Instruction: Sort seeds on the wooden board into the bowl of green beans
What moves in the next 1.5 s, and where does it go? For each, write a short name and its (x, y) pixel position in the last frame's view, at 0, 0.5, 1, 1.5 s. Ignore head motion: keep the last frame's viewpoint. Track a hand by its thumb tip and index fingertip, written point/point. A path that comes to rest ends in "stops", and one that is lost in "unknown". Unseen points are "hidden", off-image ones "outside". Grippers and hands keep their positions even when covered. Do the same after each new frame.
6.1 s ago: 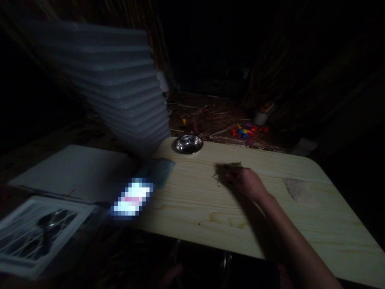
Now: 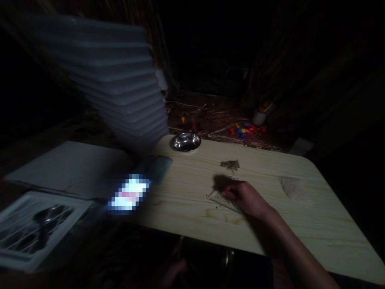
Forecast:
clear plastic scraper: (221, 198) (222, 210) (222, 189) (213, 208)
right hand: (225, 193)/(226, 200) (225, 206)/(225, 212) (229, 187)/(228, 190) (212, 203)/(212, 208)

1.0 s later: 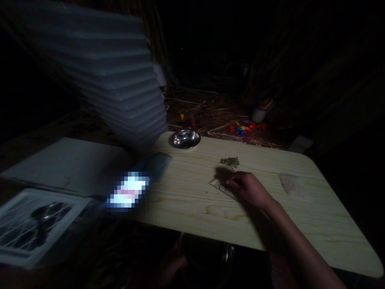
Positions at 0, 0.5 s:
clear plastic scraper: (222, 186) (212, 204)
right hand: (229, 183)/(228, 187) (212, 200)/(212, 205)

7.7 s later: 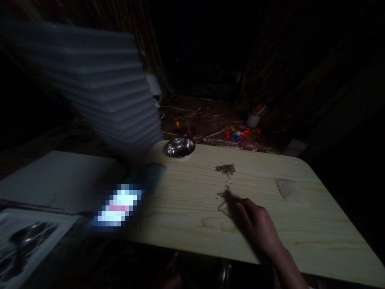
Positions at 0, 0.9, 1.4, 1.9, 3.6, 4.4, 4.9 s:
clear plastic scraper: (231, 210) (227, 220) (230, 208) (224, 211) (239, 214) (216, 212) (209, 214)
steel bowl of green beans: hidden (199, 274) (201, 275) (199, 273) hidden hidden (182, 274)
right hand: (240, 207)/(236, 208) (236, 215)/(234, 222) (238, 204)/(234, 205) (232, 206)/(231, 211) (250, 211)/(247, 215) (228, 210)/(227, 216) (215, 213)/(213, 217)

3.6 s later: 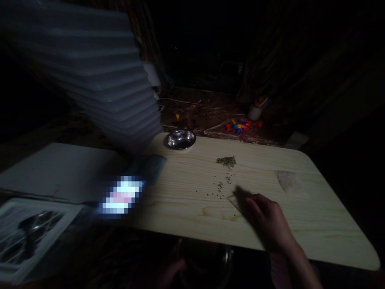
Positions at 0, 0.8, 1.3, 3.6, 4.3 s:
clear plastic scraper: (239, 204) (217, 202) (209, 204) (228, 203) (224, 209)
steel bowl of green beans: hidden hidden (184, 258) (205, 259) (202, 260)
right hand: (250, 201)/(247, 205) (229, 200)/(227, 205) (215, 203)/(214, 207) (240, 201)/(236, 203) (234, 207)/(231, 210)

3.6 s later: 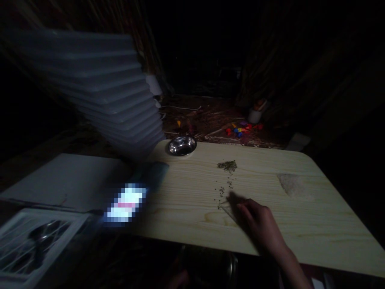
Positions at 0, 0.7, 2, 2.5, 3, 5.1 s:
clear plastic scraper: (230, 209) (227, 215) (223, 204) (215, 226) (215, 232) (226, 203)
steel bowl of green beans: (209, 267) (206, 268) (197, 266) (198, 267) hidden hidden
left hand: (188, 249)/(192, 246) (186, 245)/(190, 242) (177, 249)/(183, 246) (177, 243)/(182, 240) unknown
right hand: (242, 206)/(239, 208) (237, 213)/(234, 216) (230, 200)/(228, 203) (222, 218)/(220, 222) (223, 230)/(219, 233) (232, 201)/(228, 201)

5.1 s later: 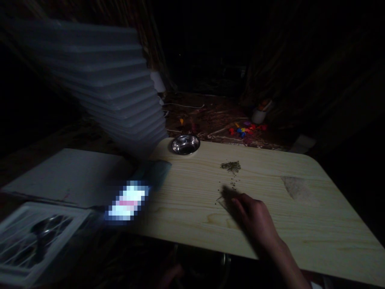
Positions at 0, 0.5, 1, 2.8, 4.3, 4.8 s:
clear plastic scraper: (229, 205) (231, 210) (225, 214) (235, 195) (235, 208) (234, 207)
right hand: (235, 202)/(231, 202) (240, 208)/(237, 210) (233, 209)/(230, 213) (244, 195)/(241, 199) (243, 206)/(241, 212) (242, 204)/(240, 209)

